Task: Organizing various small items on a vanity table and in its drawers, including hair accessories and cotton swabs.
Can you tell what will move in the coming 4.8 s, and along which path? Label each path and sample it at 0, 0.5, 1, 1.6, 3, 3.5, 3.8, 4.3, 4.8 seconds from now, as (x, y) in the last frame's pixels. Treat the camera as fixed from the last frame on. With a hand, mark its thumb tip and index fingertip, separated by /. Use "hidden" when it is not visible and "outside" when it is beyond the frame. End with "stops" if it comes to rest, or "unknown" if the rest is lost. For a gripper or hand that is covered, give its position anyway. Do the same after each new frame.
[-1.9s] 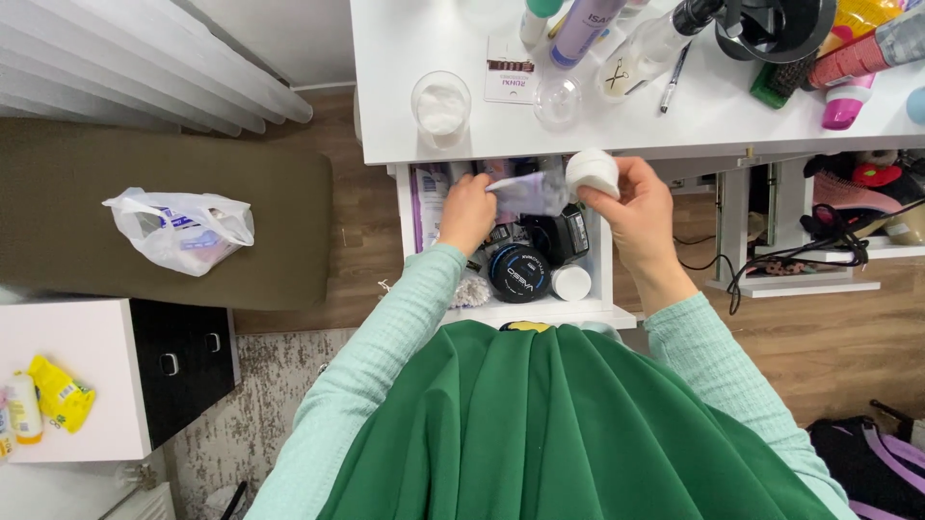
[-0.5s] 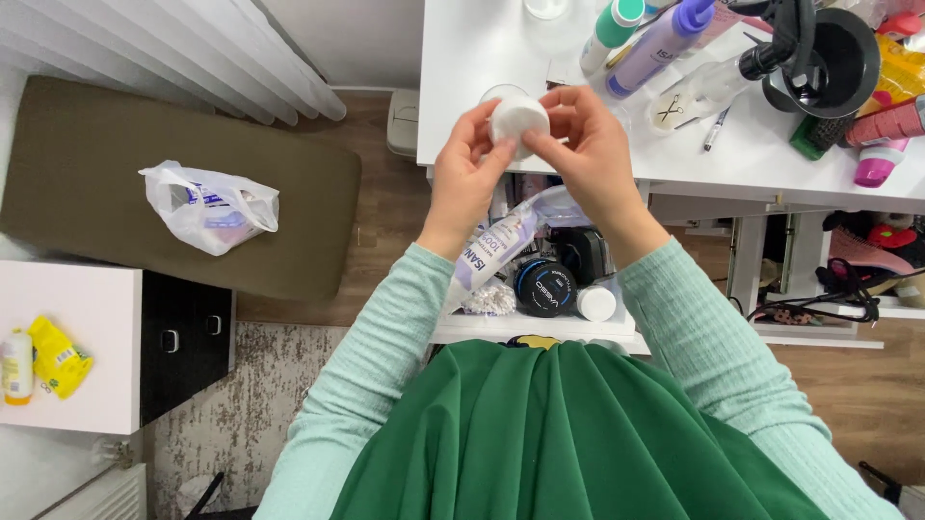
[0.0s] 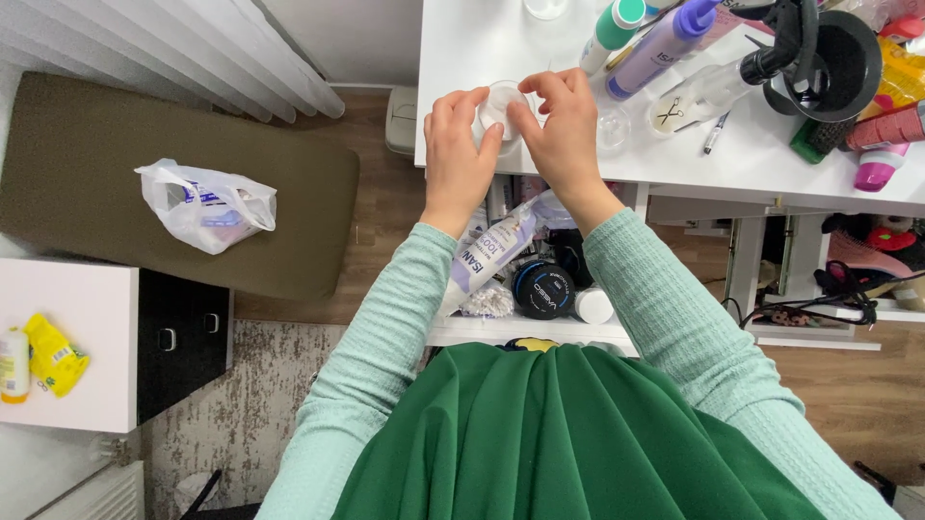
clear round jar lid: (610, 133) (610, 133) (602, 129) (498, 92) (508, 72) stops
white and purple cotton pad sleeve: (488, 251) (488, 251) (488, 251) (488, 251) (493, 250) (500, 258) (500, 267) (546, 284) (548, 217)
left hand: (496, 128)/(488, 94) (475, 111)/(482, 73) (493, 118)/(467, 73) (531, 130)/(464, 64) (483, 244)/(470, 213) (495, 297)/(478, 227) (527, 278)/(496, 224) (468, 242)/(483, 228) (477, 299)/(479, 284)
right hand: (514, 103)/(520, 91) (510, 93)/(514, 98) (602, 125)/(616, 101) (507, 97)/(493, 81) (590, 237)/(586, 214) (555, 233)/(555, 226) (536, 261)/(538, 227) (518, 289)/(539, 266) (553, 176)/(572, 175)

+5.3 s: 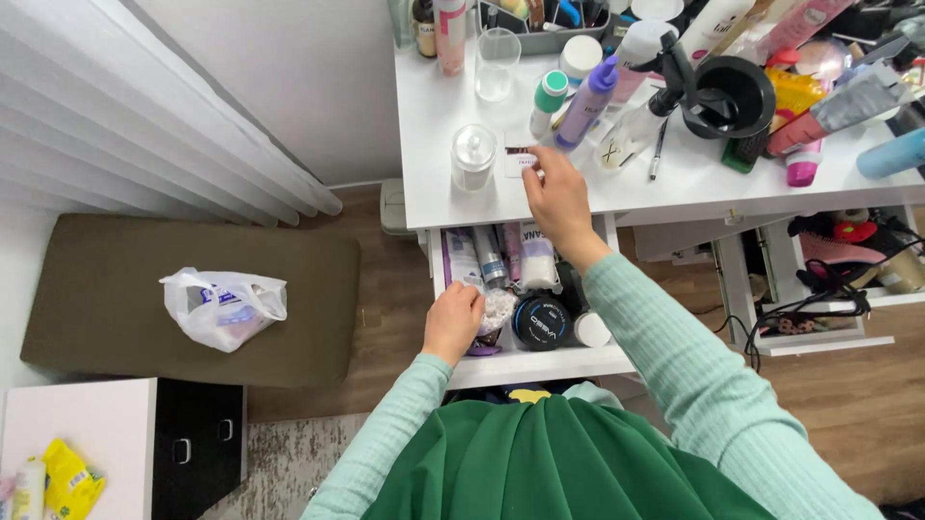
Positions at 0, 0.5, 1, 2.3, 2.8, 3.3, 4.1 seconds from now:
clear cotton pad jar: (473, 159) (473, 159) (468, 160) (477, 136) stops
clear lidless plastic cup: (496, 65) (503, 51) (620, 161) (567, 166) (483, 181) (438, 152) (467, 119)
white card of hairpins: (519, 159) (519, 159) (519, 159) (519, 159) (519, 162) (542, 204) (536, 204)
clear spray bottle with black trigger: (636, 130) (636, 130) (636, 130) (636, 130) (636, 130) (636, 130) (658, 118)
left hand: (483, 299)/(476, 305) (485, 262)/(480, 252) (493, 170)/(453, 122) (557, 204)/(514, 163) (438, 201)/(472, 201) (462, 181)/(414, 167) (480, 149)/(434, 127)
right hand: (529, 166)/(529, 148) (501, 79)/(505, 83) (605, 215)/(606, 204) (577, 185)/(594, 221) (532, 177)/(533, 156) (549, 213)/(561, 191) (632, 149)/(677, 123)

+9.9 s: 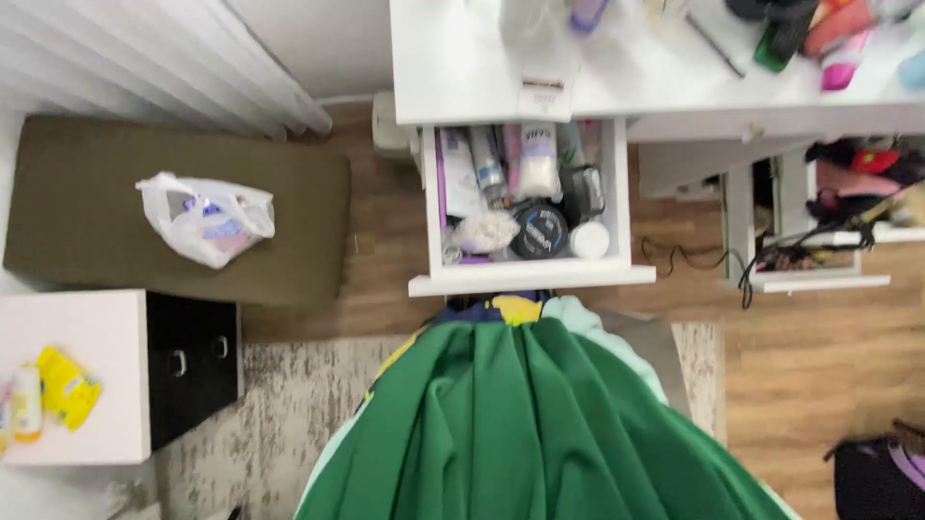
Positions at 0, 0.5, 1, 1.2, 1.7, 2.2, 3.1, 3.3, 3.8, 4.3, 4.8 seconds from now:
clear cotton swab bag with purple label: (486, 231) (486, 231) (486, 231) (486, 231) (494, 217) (498, 214) (510, 170) (501, 164) (475, 175) (475, 162) (497, 87)

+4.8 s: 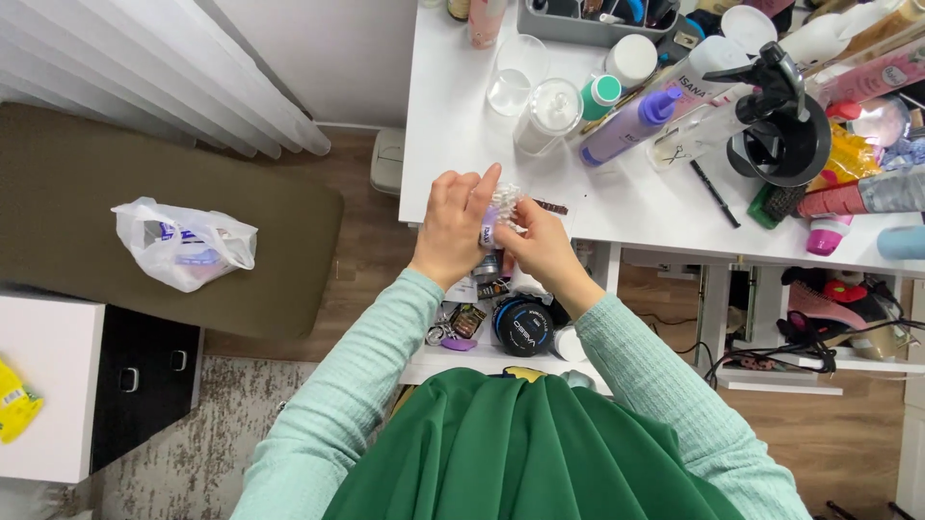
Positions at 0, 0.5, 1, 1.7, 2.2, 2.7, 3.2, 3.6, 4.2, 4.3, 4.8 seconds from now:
clear lidless plastic cup: (515, 75) (515, 75) (515, 75) (515, 75) (515, 75) (515, 75) (515, 75) (509, 82) (519, 152) (522, 169) (523, 204)
clear cotton swab bag with purple label: (496, 218) (501, 183) (501, 170) (505, 159) (502, 164) (503, 165) (520, 155) (504, 172) stops
bunch of white cotton swabs: (506, 204) (509, 182) (503, 185) (505, 172) (507, 164) (535, 158) (570, 158) (598, 164) (616, 146) (605, 148) (566, 188)
left hand: (478, 222)/(496, 167) (492, 217)/(484, 165) (500, 208)/(499, 145) (511, 206)/(496, 172) (510, 206)/(495, 171) (499, 205)/(491, 166) (505, 197)/(496, 138) (526, 108)/(490, 41) (521, 176)/(536, 93) (532, 198)/(540, 109) (542, 236)/(544, 153)
right hand: (490, 230)/(496, 220) (507, 206)/(511, 199) (487, 197)/(496, 179) (480, 168)/(497, 153) (488, 154)/(496, 157) (554, 124)/(555, 128) (602, 124)/(601, 128) (630, 126)/(629, 132) (670, 96)/(660, 109) (656, 99)/(648, 113) (608, 141)/(606, 145)

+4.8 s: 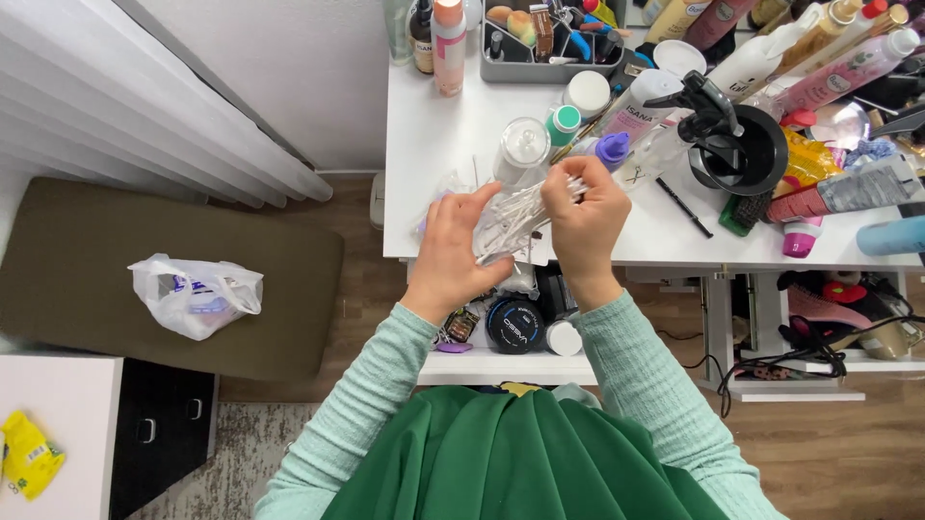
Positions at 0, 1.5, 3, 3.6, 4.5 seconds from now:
clear lidless plastic cup: (491, 231) (499, 240) (479, 243) (426, 233) (448, 221)
bunch of white cotton swabs: (520, 214) (500, 234) (482, 234) (431, 234) (452, 219)
left hand: (506, 260)/(497, 184) (518, 256)/(487, 201) (512, 259)/(472, 209) (467, 243)/(401, 194) (483, 238)/(430, 201)
right hand: (552, 168)/(552, 172) (541, 196)/(527, 227) (485, 249)/(481, 233) (482, 184)/(492, 190) (485, 243)/(486, 235)

